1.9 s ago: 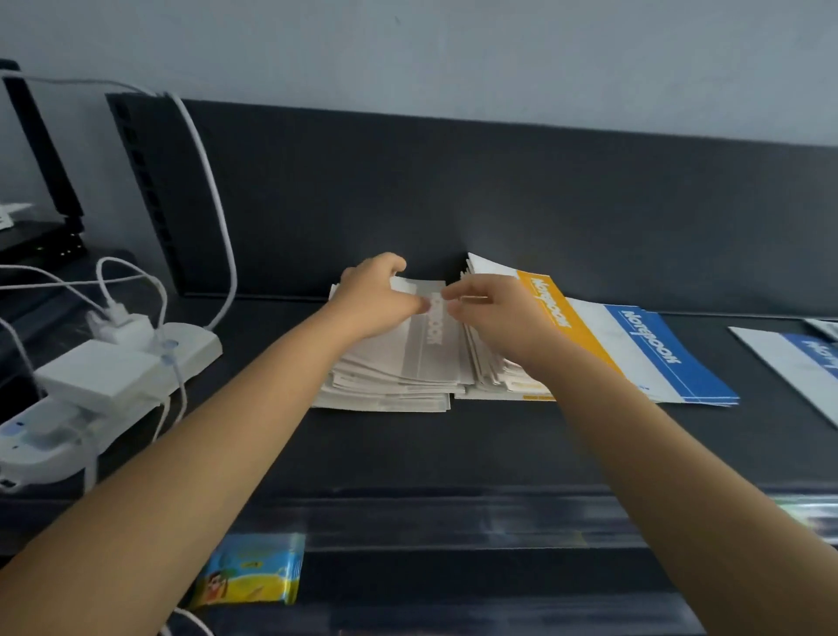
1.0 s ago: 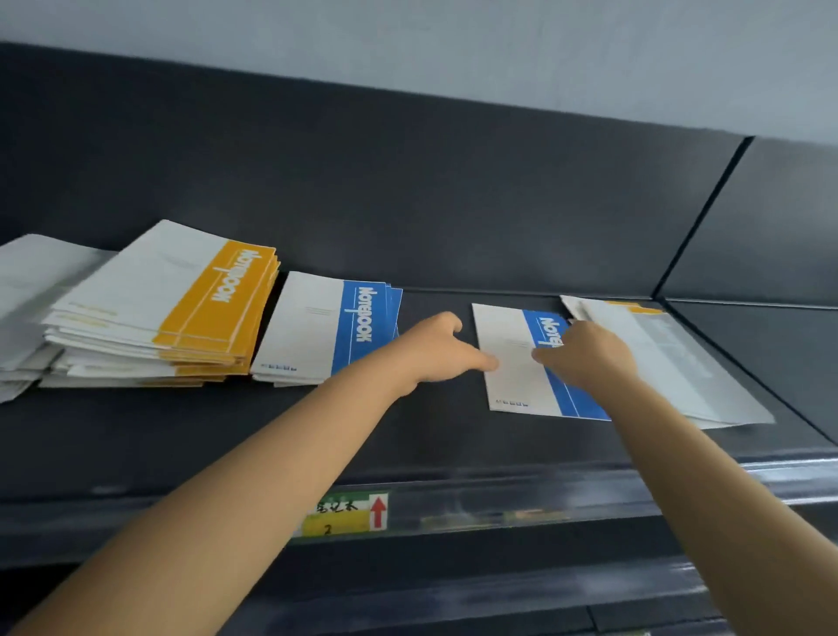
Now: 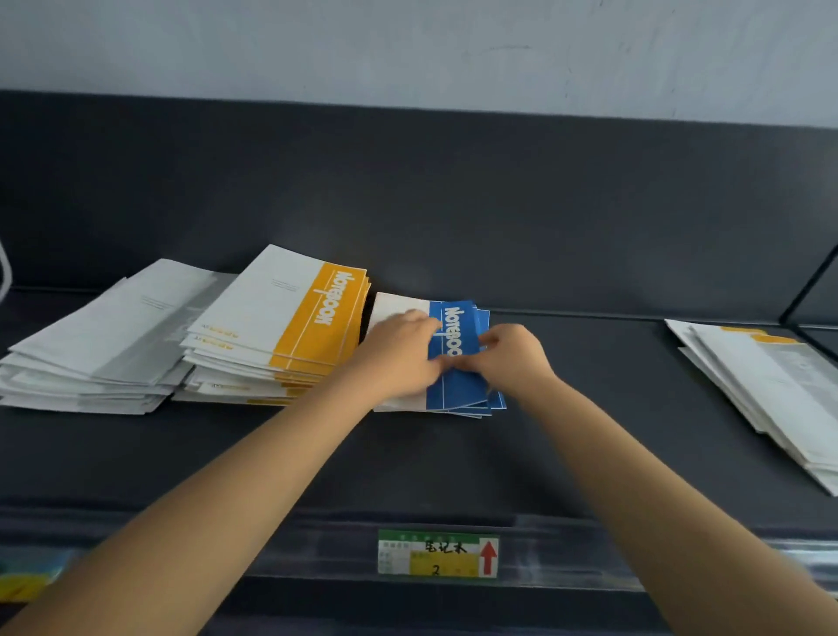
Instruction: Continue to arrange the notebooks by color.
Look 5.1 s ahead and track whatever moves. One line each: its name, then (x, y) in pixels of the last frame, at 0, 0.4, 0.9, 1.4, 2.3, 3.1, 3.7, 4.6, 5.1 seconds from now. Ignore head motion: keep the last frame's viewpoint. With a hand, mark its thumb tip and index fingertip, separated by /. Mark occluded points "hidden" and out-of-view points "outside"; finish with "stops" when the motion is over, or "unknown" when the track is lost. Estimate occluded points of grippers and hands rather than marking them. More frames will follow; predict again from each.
pair of gray-striped notebooks: (779, 391) (779, 391) (779, 391) (785, 403) (655, 336) (701, 352) (578, 333) (166, 302) (64, 286)
left hand: (454, 351)/(439, 317) (454, 357)/(443, 333) (476, 346)/(486, 341) (772, 393)/(737, 365) (646, 325)/(655, 323) (716, 340)/(694, 311) (561, 316)/(558, 297) (110, 276)/(124, 250) (53, 274)/(46, 251)
right hand: (451, 360)/(479, 363) (449, 357)/(480, 338) (481, 380)/(496, 362) (805, 384)/outside (779, 332)/(821, 370) (771, 355)/(751, 330) (616, 327)/(610, 311) (222, 270)/(262, 249) (95, 313)/(137, 265)

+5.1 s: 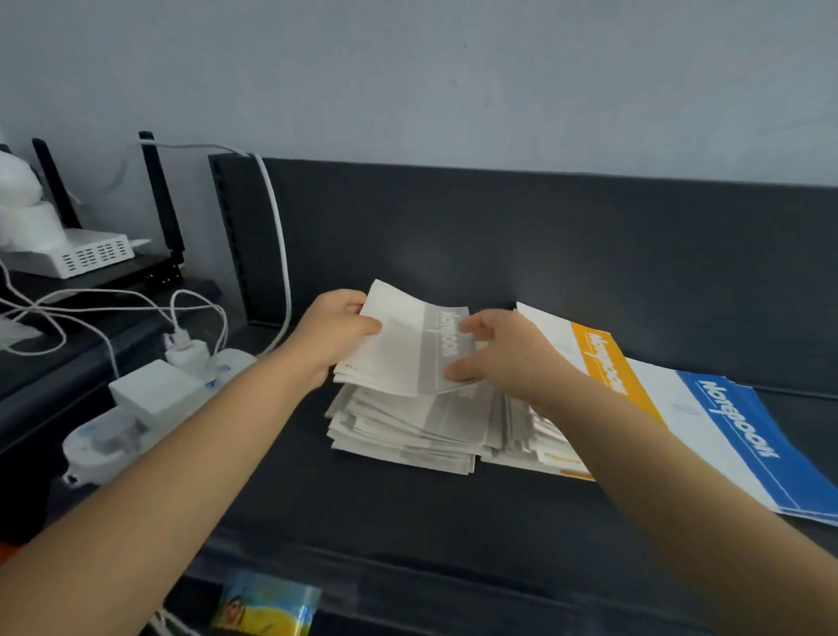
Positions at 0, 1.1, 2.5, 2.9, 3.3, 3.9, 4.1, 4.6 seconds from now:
pair of gray-striped notebooks: (409, 341) (437, 359) stops
yellow-striped notebook: outside outside outside outside outside outside outside (776, 442)
left hand: (381, 326)/(387, 306) (723, 386)/(677, 323) outside outside outside outside outside outside/(796, 415)
right hand: (440, 370)/(454, 323) (766, 405)/(779, 343) outside outside outside outside outside outside

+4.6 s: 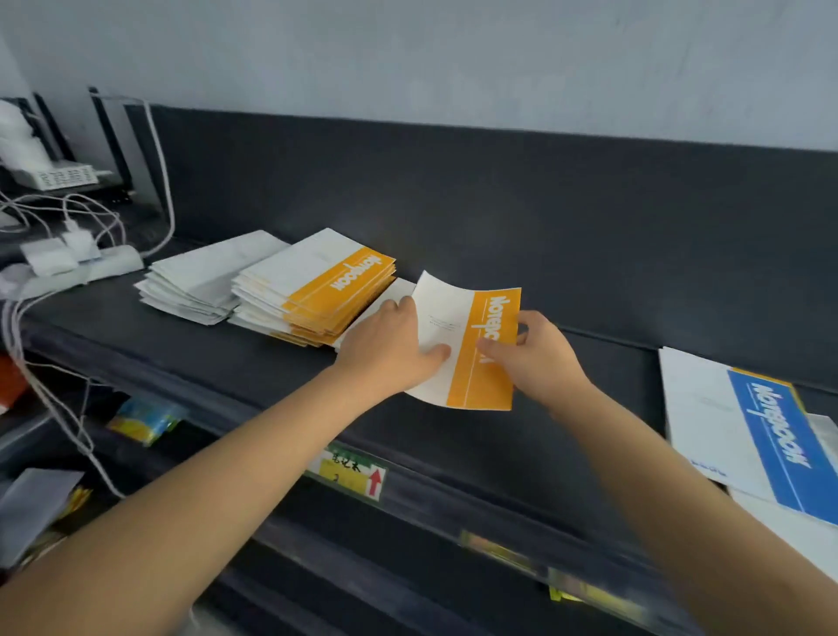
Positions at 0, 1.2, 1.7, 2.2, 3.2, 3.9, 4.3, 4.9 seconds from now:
yellow-striped notebook: (461, 345) (333, 278) stops
blue-striped notebook: (744, 426) (744, 426) (744, 426) (735, 422) (412, 328) stops
yellow-striped notebook: hidden hidden hidden hidden (710, 415) (710, 415) (734, 423) (676, 409)
left hand: (449, 339)/(416, 305) (380, 267)/(373, 238) (654, 393)/(605, 357) (735, 430)/(695, 362) (417, 333)/(401, 309) (661, 424)/(614, 386) (750, 447)/(703, 395) (672, 420)/(658, 373)
right hand: (480, 334)/(500, 317) (416, 269)/(444, 256) (745, 411)/(796, 430) (741, 415)/(810, 451) (441, 325)/(466, 317) (733, 428)/(771, 440) (780, 445)/(804, 442) (770, 417)/(753, 381)

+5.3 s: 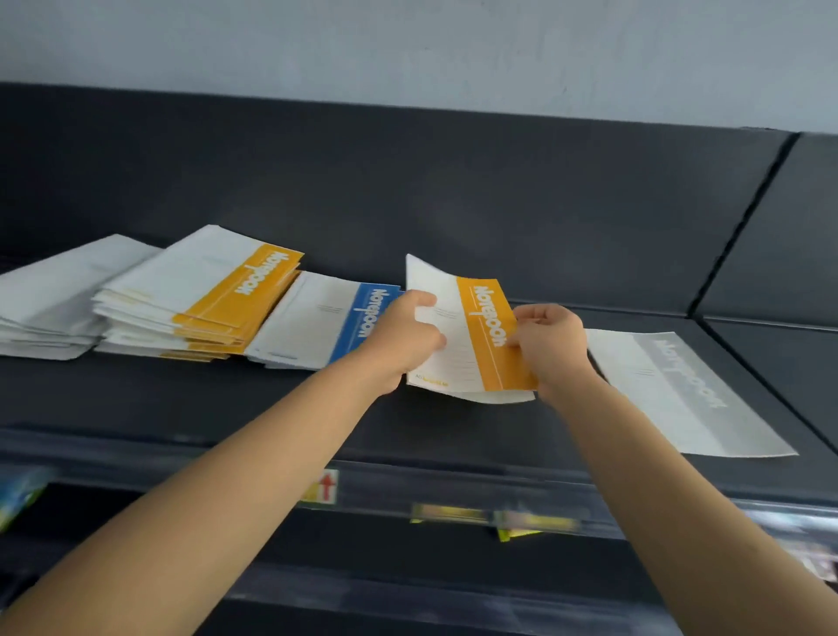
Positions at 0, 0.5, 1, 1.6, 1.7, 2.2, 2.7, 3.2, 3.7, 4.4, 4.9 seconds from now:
yellow-striped notebook: (465, 332) (228, 298) (246, 283) (229, 278) stops
gray-striped notebook: (681, 391) (681, 391) (681, 391) (681, 391) (681, 391) (681, 391) (652, 387) (579, 343) (350, 313) (56, 253) (31, 238)
left hand: (442, 334)/(436, 293) (192, 305)/(167, 252) (206, 274)/(196, 254) (289, 283)/(276, 259) (339, 302)/(324, 276) (605, 371)/(556, 345) (668, 363)/(612, 343) (587, 343)/(530, 306) (364, 323)/(324, 280) (46, 255)/(54, 221) (27, 244)/(39, 233)
right hand: (519, 332)/(516, 308) (217, 301)/(246, 263) (207, 292)/(238, 285) (329, 306)/(364, 300) (384, 317)/(422, 314) (664, 379)/(690, 385) (664, 385)/(686, 358) (602, 344)/(609, 322) (384, 313)/(405, 270) (128, 262)/(122, 230) (87, 248)/(97, 215)

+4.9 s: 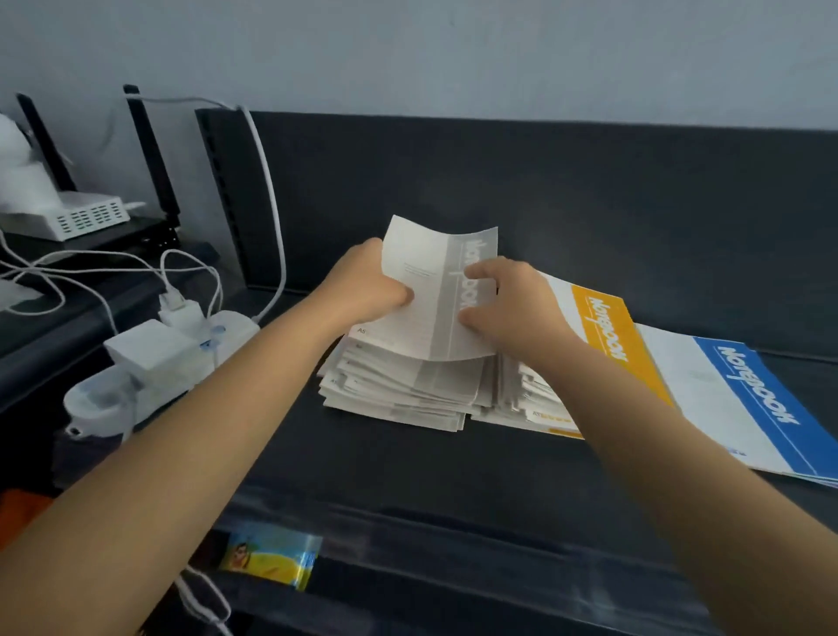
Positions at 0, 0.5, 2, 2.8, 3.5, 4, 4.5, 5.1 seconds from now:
gray-striped notebook: (432, 291) (421, 318) stops
stack of yellow-striped notebooks: hidden hidden (567, 336) (587, 347) (569, 322) (585, 319) outside outside
left hand: (407, 295)/(406, 281) (464, 281)/(447, 261) (567, 307)/(573, 306) (581, 324)/(561, 304) (547, 291)/(555, 299) (570, 281)/(577, 290) outside outside/(826, 356)
right hand: (474, 302)/(468, 261) (499, 289)/(518, 274) (582, 299)/(598, 297) (582, 307)/(599, 302) (595, 303)/(586, 314) (602, 290)/(600, 304) outside outside

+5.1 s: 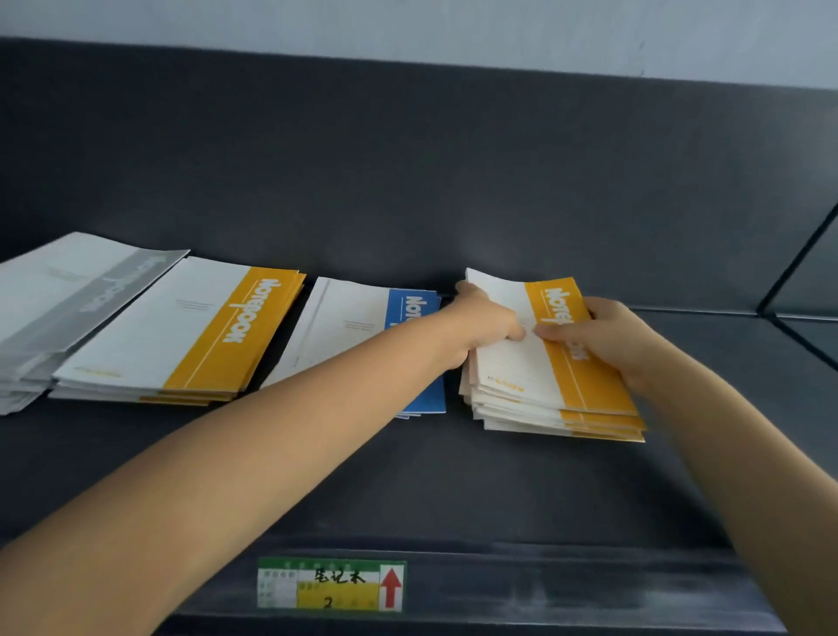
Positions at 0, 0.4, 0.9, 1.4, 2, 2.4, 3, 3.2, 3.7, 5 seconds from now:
stack of yellow-striped notebooks: (547, 351) (548, 349) (537, 326) stops
stack of gray-striped notebooks: hidden hidden hidden (19, 309) (13, 308) (41, 303) (12, 296) outside (230, 235) (720, 368)
left hand: (537, 329)/(481, 296) (537, 326)/(496, 295) (425, 275)/(397, 234) (14, 289)/outside outside (12, 290)/(20, 279) outside outside (173, 243)/(200, 243) (686, 346)/(626, 321)
right hand: (527, 329)/(550, 317) (541, 314)/(565, 302) (457, 286)/(480, 269) (82, 299)/(153, 306) (59, 335)/(87, 333) (61, 333)/(130, 332) (28, 321)/(104, 321) outside/(9, 264) (254, 226)/(281, 241) (720, 379)/(708, 357)

